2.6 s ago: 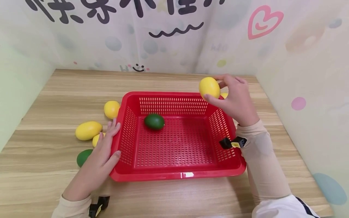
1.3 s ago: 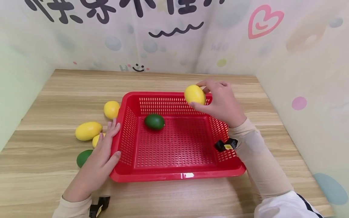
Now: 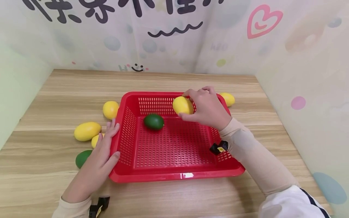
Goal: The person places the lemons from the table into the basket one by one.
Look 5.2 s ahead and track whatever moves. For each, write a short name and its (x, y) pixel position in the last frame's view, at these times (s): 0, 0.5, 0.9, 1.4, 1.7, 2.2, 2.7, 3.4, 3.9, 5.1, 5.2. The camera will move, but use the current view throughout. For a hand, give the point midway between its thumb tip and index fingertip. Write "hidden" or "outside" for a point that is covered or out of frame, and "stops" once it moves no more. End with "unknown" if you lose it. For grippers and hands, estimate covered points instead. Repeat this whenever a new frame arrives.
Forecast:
yellow lemon: (183, 107) (182, 109) (181, 110) (180, 115) (180, 116) (181, 117) (181, 119) (177, 120) (173, 119) stops
right hand: (182, 106) (181, 108) (179, 111) (178, 116) (178, 117) (178, 119) (178, 120) (174, 120) (170, 119) (171, 116) (172, 115)

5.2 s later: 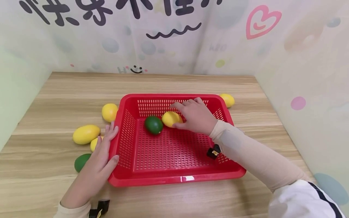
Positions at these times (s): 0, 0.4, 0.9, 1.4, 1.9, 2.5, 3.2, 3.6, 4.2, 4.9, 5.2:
right hand: (171, 117) (182, 107) (201, 96) (212, 97) (221, 96) (230, 101) (237, 117) (233, 123) (231, 129) (226, 137) (225, 136)

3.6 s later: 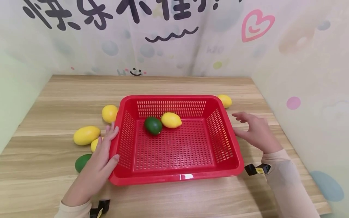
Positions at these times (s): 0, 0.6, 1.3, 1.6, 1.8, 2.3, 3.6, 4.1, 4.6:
yellow lemon: hidden hidden hidden hidden hidden hidden (241, 125) (243, 122) (244, 115)
right hand: (230, 122) (229, 129) (223, 136) (223, 135) (223, 135) (222, 134) (239, 127) (240, 123) (242, 117)

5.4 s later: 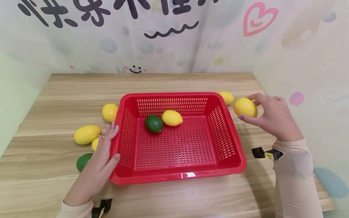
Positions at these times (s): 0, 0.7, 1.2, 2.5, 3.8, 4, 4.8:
yellow lemon: (245, 108) (241, 100) (239, 96) (227, 95) (211, 99) (210, 99) (201, 102)
right hand: (243, 109) (239, 102) (237, 98) (225, 96) (208, 101) (207, 102) (199, 104)

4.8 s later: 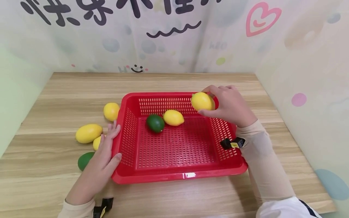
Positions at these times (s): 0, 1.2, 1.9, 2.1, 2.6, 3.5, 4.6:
yellow lemon: (203, 102) (194, 105) (193, 108) (193, 110) (192, 112) (188, 115) (184, 119)
right hand: (201, 104) (192, 107) (191, 110) (191, 111) (190, 113) (188, 117) (181, 122)

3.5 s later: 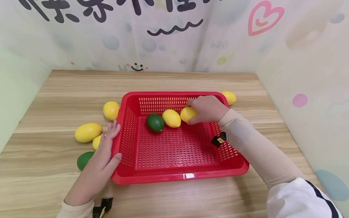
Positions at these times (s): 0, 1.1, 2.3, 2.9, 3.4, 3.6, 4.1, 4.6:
right hand: (188, 117) (182, 121) (193, 114) (210, 107) (220, 101) (224, 98) (228, 97) (230, 96)

